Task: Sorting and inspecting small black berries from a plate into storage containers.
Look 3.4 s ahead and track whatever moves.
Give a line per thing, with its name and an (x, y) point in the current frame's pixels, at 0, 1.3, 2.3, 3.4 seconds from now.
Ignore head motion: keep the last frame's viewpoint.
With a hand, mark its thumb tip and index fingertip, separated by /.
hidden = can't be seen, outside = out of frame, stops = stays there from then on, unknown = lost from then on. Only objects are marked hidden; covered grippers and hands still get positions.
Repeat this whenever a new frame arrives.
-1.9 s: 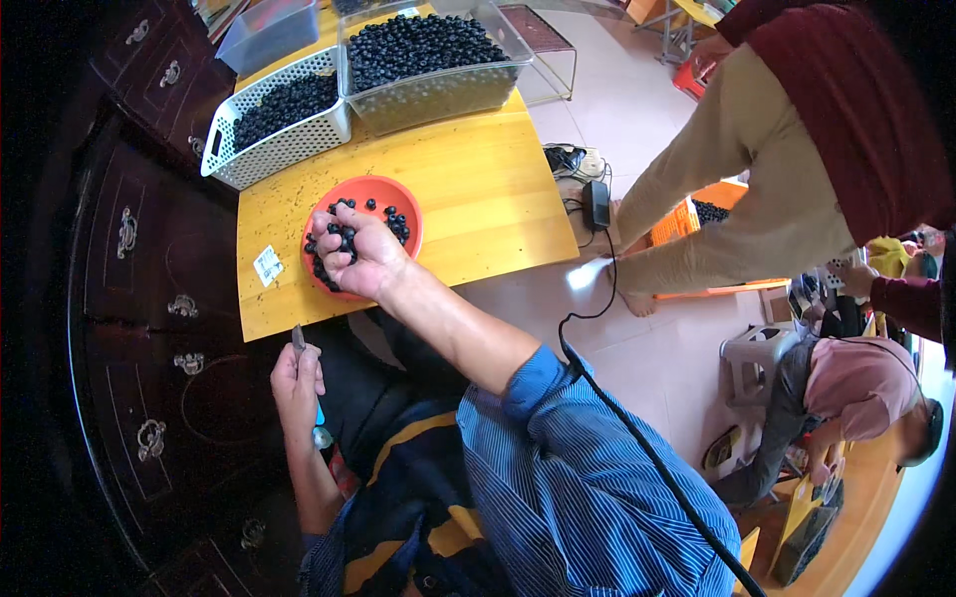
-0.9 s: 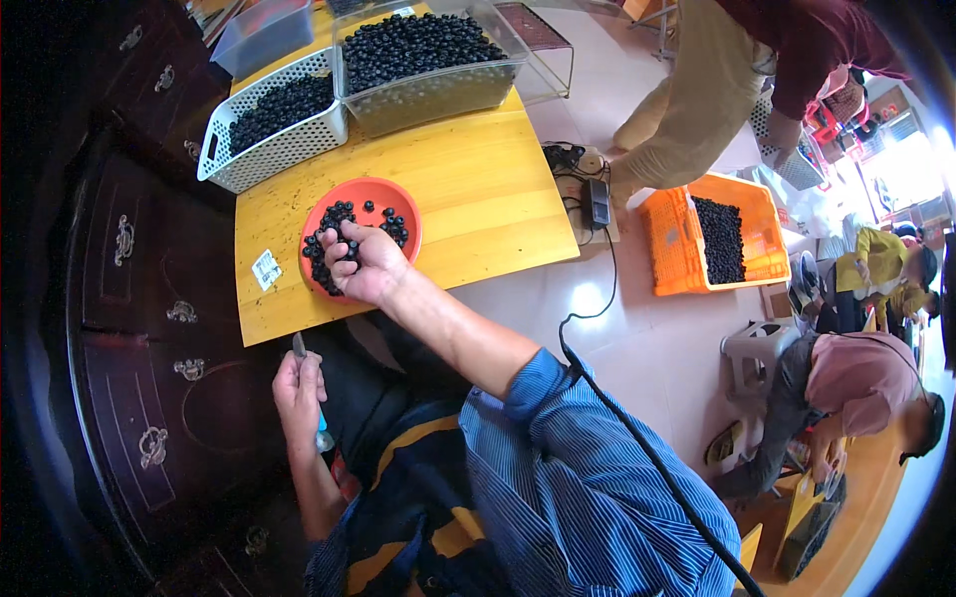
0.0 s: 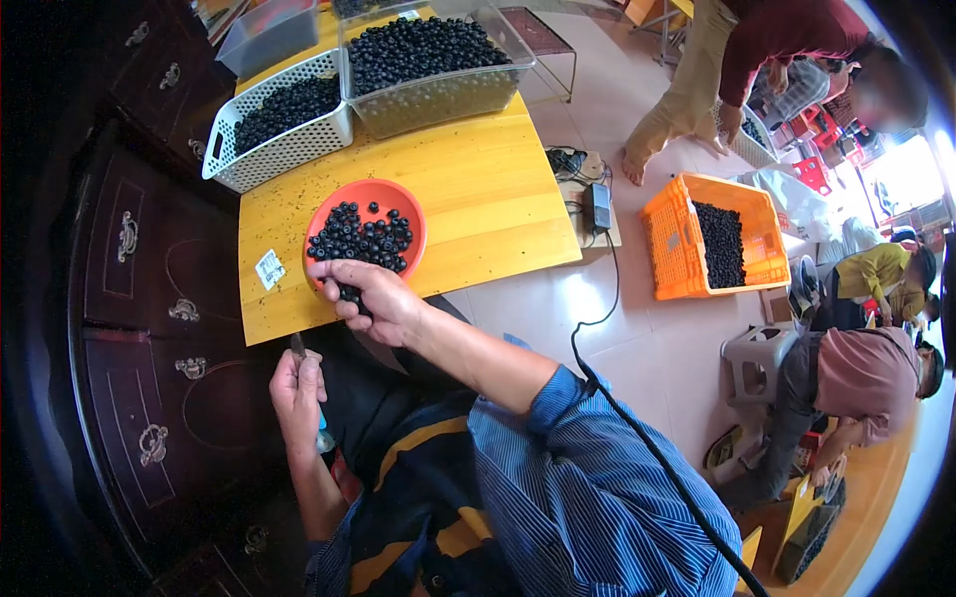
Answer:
small knife with teal handle: (308, 384) (315, 409) (304, 388) (310, 357)
handful of black berries: (350, 294) (358, 369) (348, 365) hidden
left hand: (310, 356)/(318, 363) (315, 364)/(322, 354) (319, 361)/(319, 348) (339, 346)/(337, 343)
right hand: (336, 265)/(317, 272) (321, 363)/(299, 375) (320, 339)/(305, 358) (344, 327)/(347, 339)

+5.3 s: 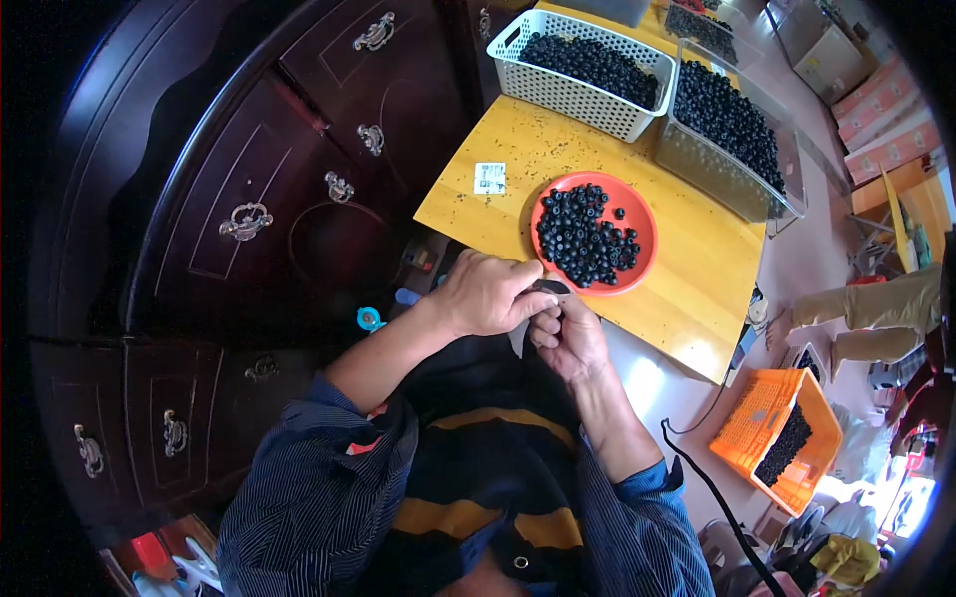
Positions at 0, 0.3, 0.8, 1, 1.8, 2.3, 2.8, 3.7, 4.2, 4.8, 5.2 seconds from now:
small knife with teal handle: (535, 285) (537, 263) (541, 287) (477, 272) (504, 304) (524, 331) (501, 316) (480, 320) (478, 320) (502, 320) (508, 317)
handful of black berries: hidden hidden hidden hidden (558, 288) (542, 309) (540, 315) hidden hidden hidden hidden
single black berry: hidden hidden hidden hidden hidden hidden hidden (516, 318) (525, 307) (535, 326) (528, 327)
left hand: (552, 298)/(532, 280) (554, 289)/(549, 258) (546, 275)/(551, 263) (512, 265)/(501, 265) (540, 306)/(537, 280) (530, 338)/(533, 318) (513, 318)/(516, 298) (513, 326)/(516, 311) (513, 317)/(501, 311) (532, 346)/(501, 327) (536, 344)/(501, 321)
right hand: (556, 281)/(548, 280) (569, 272)/(551, 278) (567, 256)/(552, 268) (583, 194)/(564, 203) (571, 251)/(543, 235) (546, 276)/(528, 265) (546, 279)/(520, 270) (533, 309)/(518, 325) (543, 299)/(527, 308) (549, 309)/(527, 314) (542, 312)/(526, 320)

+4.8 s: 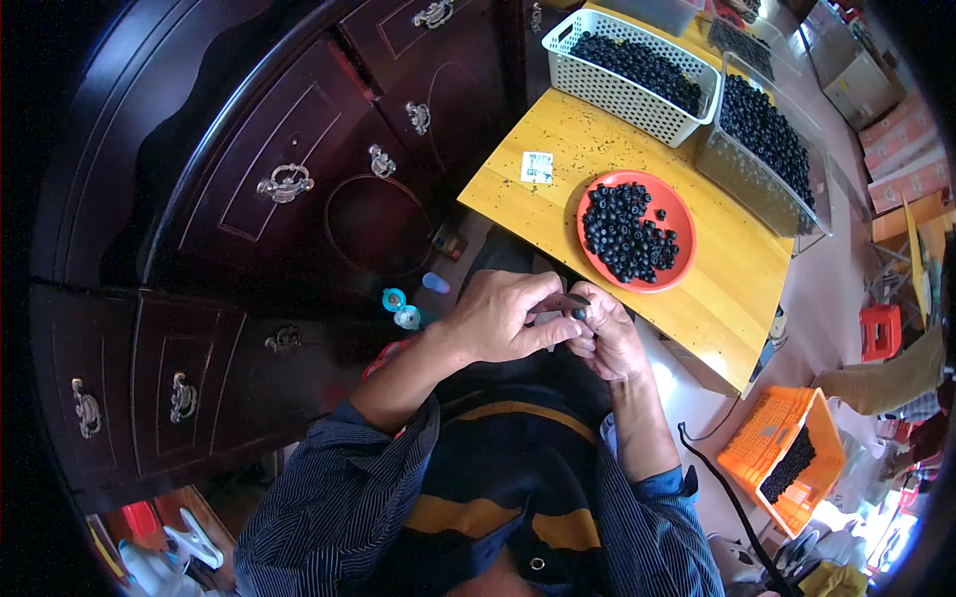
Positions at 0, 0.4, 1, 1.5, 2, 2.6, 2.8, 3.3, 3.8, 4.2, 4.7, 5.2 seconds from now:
small knife with teal handle: (548, 304) (555, 302) (558, 295) (536, 270) (529, 279) (564, 293) (562, 303) (523, 293) (530, 295) (526, 295) (526, 295) (557, 298)
handful of black berries: hidden hidden hidden hidden (644, 187) (578, 280) (575, 284) (572, 303) hidden hidden hidden hidden
single black berry: hidden hidden hidden hidden hidden hidden hidden (558, 284) (558, 282) (559, 285) (570, 286) (570, 314)
left hand: (577, 333)/(545, 312) (581, 331)/(547, 306) (577, 315)/(549, 297) (559, 285)/(538, 275) (549, 297)/(529, 285) (576, 309)/(567, 285) (571, 313)/(563, 291) (561, 293)/(551, 284) (562, 290)/(563, 275) (562, 289)/(565, 278) (565, 295)/(549, 284) (575, 330)/(545, 304)
right hand: (595, 298)/(572, 302) (590, 300)/(571, 307) (583, 291)/(572, 306) (617, 198)/(601, 211) (665, 152)/(640, 131) (592, 248)/(563, 238) (590, 249)/(566, 240) (582, 267)/(562, 262) (576, 277)/(557, 288) (579, 278)/(561, 290) (588, 276)/(569, 293) (589, 296)/(569, 312)

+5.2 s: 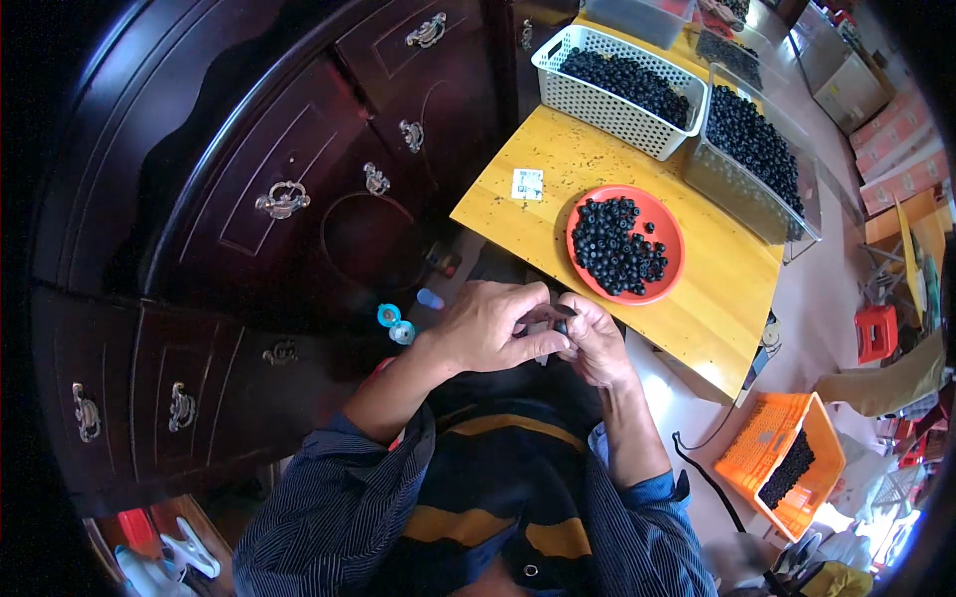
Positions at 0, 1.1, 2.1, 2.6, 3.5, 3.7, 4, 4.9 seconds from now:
small knife with teal handle: (547, 312) (543, 329) (507, 316) (490, 309) (538, 298) (534, 304) (522, 292) (513, 317)
single black berry: (560, 327) hidden hidden (656, 111) hidden hidden hidden hidden
left hand: (565, 342)/(536, 317) (555, 345)/(522, 326) (559, 311)/(562, 295) (526, 305)/(512, 304) (546, 308)/(548, 280) (540, 316)/(540, 291) (536, 302)/(529, 280) (546, 304)/(542, 288)
right hand: (578, 310)/(559, 326) (554, 312)/(549, 329) (581, 284)/(565, 302) (668, 114)/(650, 111) (575, 266)/(532, 258) (562, 274)/(525, 266) (560, 283)/(537, 279) (563, 283)/(554, 300)

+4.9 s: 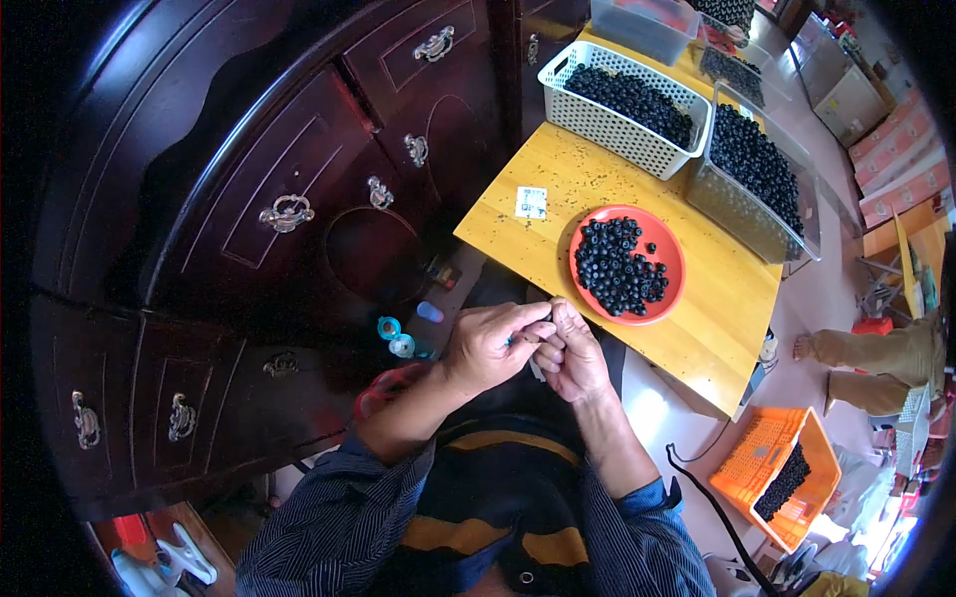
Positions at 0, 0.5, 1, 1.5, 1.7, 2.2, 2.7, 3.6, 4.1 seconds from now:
small knife with teal handle: (515, 337) (525, 314) (540, 313) (537, 313) (537, 314) (543, 305) (532, 288) (491, 299) (487, 302)
single black berry: hidden (553, 320) (549, 323) (546, 321) (546, 321) (547, 310) (549, 298) (606, 223) (656, 127)
left hand: (549, 324)/(545, 309) (556, 336)/(535, 308) (555, 335)/(527, 315) (550, 330)/(523, 317) (549, 330)/(523, 317) (556, 322)/(540, 302) (557, 303)/(539, 290) (515, 303)/(511, 305) (509, 308)/(504, 311)
right hand: (565, 304)/(556, 320) (570, 305)/(553, 318) (561, 310)/(554, 321) (553, 311)/(546, 307) (551, 313)/(545, 308) (558, 303)/(548, 308) (565, 287)/(551, 304) (622, 222)/(608, 225) (659, 129)/(649, 122)

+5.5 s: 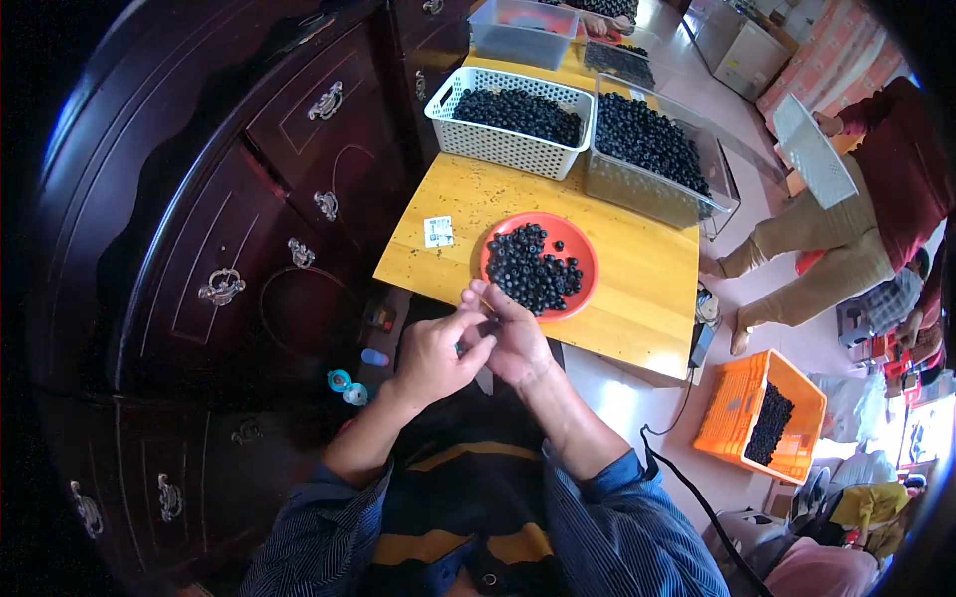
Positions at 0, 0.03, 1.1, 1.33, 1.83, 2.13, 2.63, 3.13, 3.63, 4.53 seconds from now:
small knife with teal handle: (478, 331) (474, 330) (452, 330) (455, 334) (456, 330) (456, 330) (451, 330) (445, 328) (439, 326) (448, 328)
left hand: (488, 338)/(485, 320) (488, 335)/(484, 317) (490, 317)/(485, 313) (484, 319)/(483, 312) (481, 313)/(481, 314) (480, 314)/(479, 314) (475, 317)/(476, 312) (478, 315)/(476, 308) (470, 316)/(468, 312) (481, 315)/(479, 306)
right hand: (494, 291)/(474, 287) (497, 290)/(477, 286) (500, 307)/(502, 323) (503, 306)/(503, 323) (500, 306)/(496, 323) (498, 308)/(484, 318) (493, 306)/(463, 305) (491, 301)/(472, 303) (486, 303)/(485, 318) (491, 303)/(482, 314)

